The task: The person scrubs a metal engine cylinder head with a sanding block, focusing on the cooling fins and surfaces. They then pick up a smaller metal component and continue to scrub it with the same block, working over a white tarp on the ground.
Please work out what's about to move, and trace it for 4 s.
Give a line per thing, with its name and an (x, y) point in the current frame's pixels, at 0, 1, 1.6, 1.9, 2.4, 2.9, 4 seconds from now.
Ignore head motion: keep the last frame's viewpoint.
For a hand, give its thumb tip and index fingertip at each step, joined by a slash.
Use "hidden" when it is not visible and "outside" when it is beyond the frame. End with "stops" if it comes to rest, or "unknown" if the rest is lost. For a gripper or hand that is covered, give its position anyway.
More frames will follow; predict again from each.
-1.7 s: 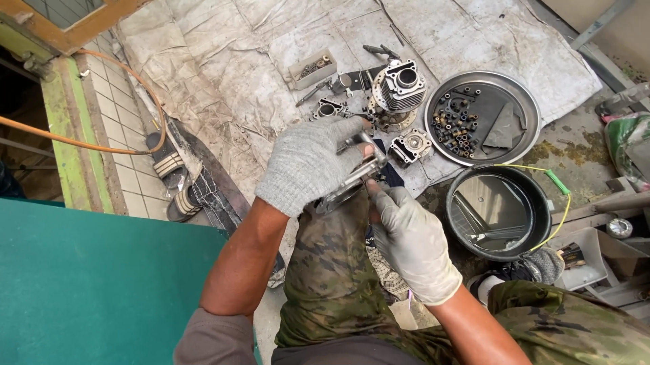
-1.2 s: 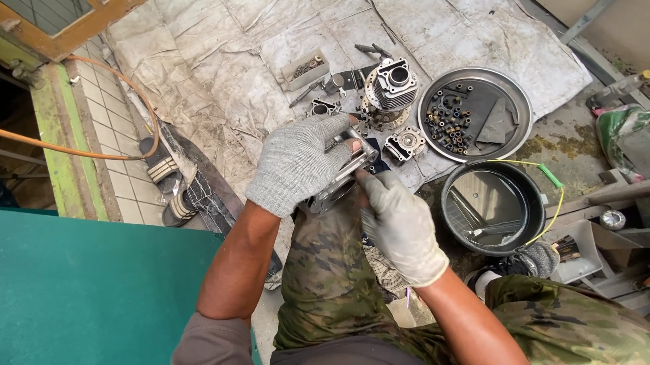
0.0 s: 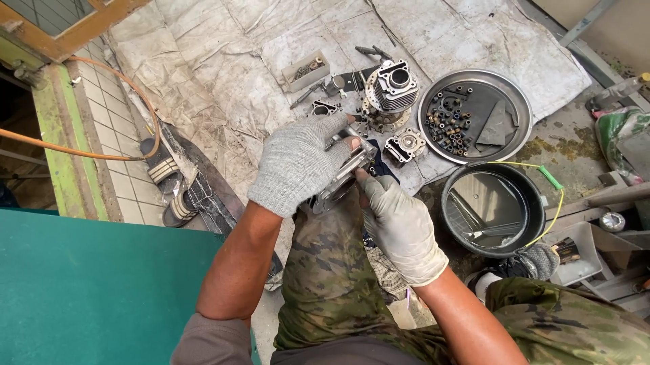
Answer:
small dark sanding block: (364, 199) (368, 205) (366, 191) (364, 184) (362, 172) (364, 172) hidden
left hand: (351, 137)/(352, 124) (355, 142)/(356, 127) (353, 140)/(354, 124) (358, 135)/(356, 119) (357, 137)/(356, 119) (352, 133)/(352, 119) (365, 129)/(362, 118)
right hand: (374, 194)/(358, 175) (379, 209)/(362, 182) (376, 206)/(359, 176) (365, 198)/(352, 171) (380, 198)/(370, 178) (379, 196)/(371, 179) (372, 190)/(361, 175)

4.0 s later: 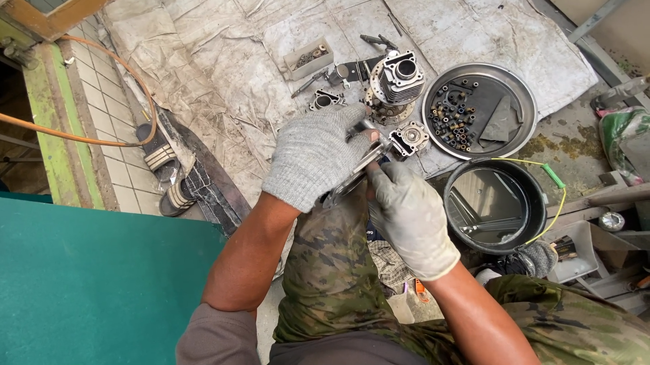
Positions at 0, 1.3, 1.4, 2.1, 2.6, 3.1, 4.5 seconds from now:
left hand: (377, 123)/(374, 111) (372, 122)/(368, 114) (372, 123)/(364, 120) (373, 131)/(371, 116) (368, 130)/(370, 117) (368, 133)/(369, 116) (377, 136)/(372, 117)
right hand: (380, 186)/(369, 170) (383, 190)/(368, 169) (380, 187)/(366, 161) (375, 192)/(362, 169) (384, 198)/(368, 171) (390, 206)/(370, 175) (412, 207)/(397, 183)

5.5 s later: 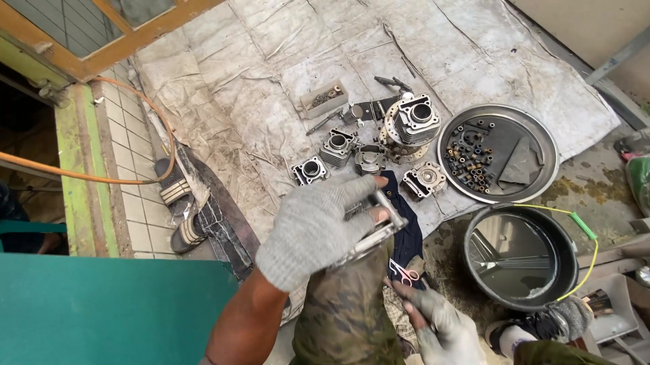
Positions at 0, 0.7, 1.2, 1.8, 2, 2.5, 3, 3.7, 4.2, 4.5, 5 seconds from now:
small dark sanding block: (392, 285) (385, 266) (386, 251) (387, 234) (384, 234) (387, 244) (389, 246) hidden hidden hidden (385, 230)
left hand: (384, 211)/(384, 180) (381, 211)/(376, 175) (383, 206)/(377, 174) (375, 202)/(370, 170) (374, 202)/(370, 169) (375, 200)/(369, 168) (376, 202)/(370, 168) (375, 197)/(372, 170) (375, 198)/(369, 169) (378, 197)/(372, 172) (370, 192)/(364, 173)
right hand: (408, 310)/(399, 286) (382, 266)/(375, 241) (387, 278)/(376, 248) (401, 265)/(395, 239) (395, 260)/(394, 237) (392, 254)/(387, 229) (397, 258)/(385, 229) (394, 253)/(381, 224) (394, 258)/(381, 225) (399, 252)/(380, 220) (393, 236)/(383, 224)

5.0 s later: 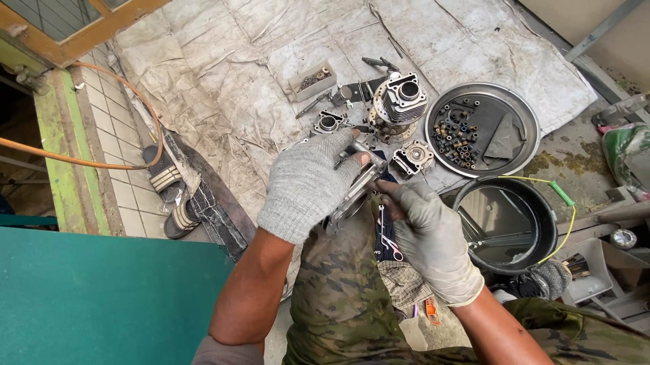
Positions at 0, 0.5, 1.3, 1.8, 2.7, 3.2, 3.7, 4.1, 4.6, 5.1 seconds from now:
small dark sanding block: (377, 190) (381, 205) (384, 210) hidden hidden (393, 204) (384, 208) (384, 212) (383, 200) (380, 193)
left hand: (362, 153)/(355, 138) (371, 153)/(363, 136) (371, 160)/(362, 134) (375, 152)/(367, 135) (376, 157)/(368, 137) (374, 160)/(365, 135) (381, 149)/(372, 134) stops
right hand: (385, 196)/(374, 184) (384, 201)/(376, 188) (380, 219)/(377, 193) (390, 208)/(374, 192) (400, 215)/(379, 198) (413, 222)/(399, 196) (393, 209)/(378, 191) (393, 213)/(377, 195) (387, 203)/(385, 197) (397, 212)/(393, 203)

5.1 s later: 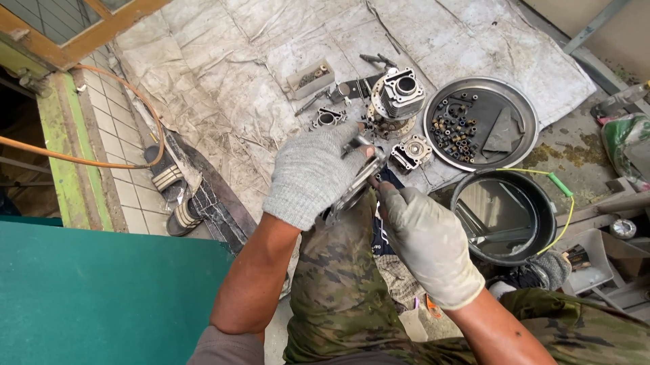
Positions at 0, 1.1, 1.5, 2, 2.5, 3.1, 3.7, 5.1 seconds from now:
small dark sanding block: (375, 184) hidden hidden hidden hidden (371, 185) hidden (382, 195)
left hand: (375, 142)/(365, 127) (377, 145)/(368, 128) (376, 141)/(368, 127) (376, 146)/(368, 132) (382, 144)/(373, 129) (370, 143)/(361, 128) (373, 147)/(369, 129) (360, 146)/(355, 127)
right hand: (391, 202)/(388, 194) (394, 208)/(380, 190) (394, 209)/(379, 183) (393, 209)/(379, 184) (390, 200)/(380, 189) (395, 209)/(380, 192) (386, 212)/(377, 199) (391, 199)/(388, 190)

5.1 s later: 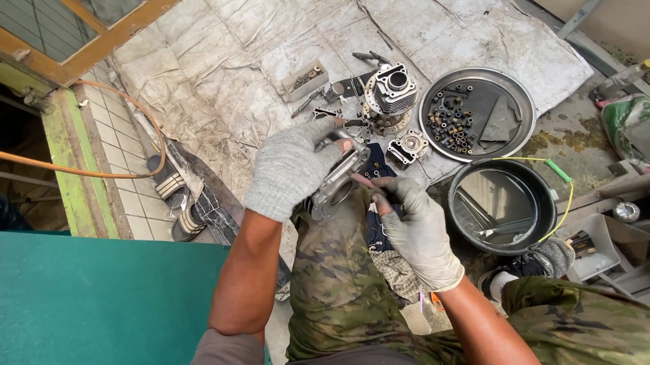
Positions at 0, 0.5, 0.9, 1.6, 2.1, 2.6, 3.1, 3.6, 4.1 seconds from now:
finned metal engine cylinder head: (336, 175) (329, 179) (332, 180) (341, 190) (326, 193) (314, 196) stops
small dark sanding block: (370, 190) (358, 211) (359, 218) (369, 185) (344, 150) (330, 153) (329, 157) (334, 158) (341, 165)
left hand: (344, 142)/(340, 125) (337, 127)/(337, 110) (338, 131)/(334, 114) (347, 153)/(355, 136) (334, 153)/(342, 131) (323, 157)/(328, 144) (324, 162)/(327, 154) (324, 158)/(328, 153) (328, 159)/(331, 160)
right hand: (378, 193)/(375, 184) (358, 214)/(360, 210) (348, 220)/(350, 213) (365, 188)/(372, 159) (337, 161)/(344, 142) (318, 162)/(325, 153) (327, 163)/(330, 156) (323, 164)/(326, 145) (330, 168)/(337, 155)

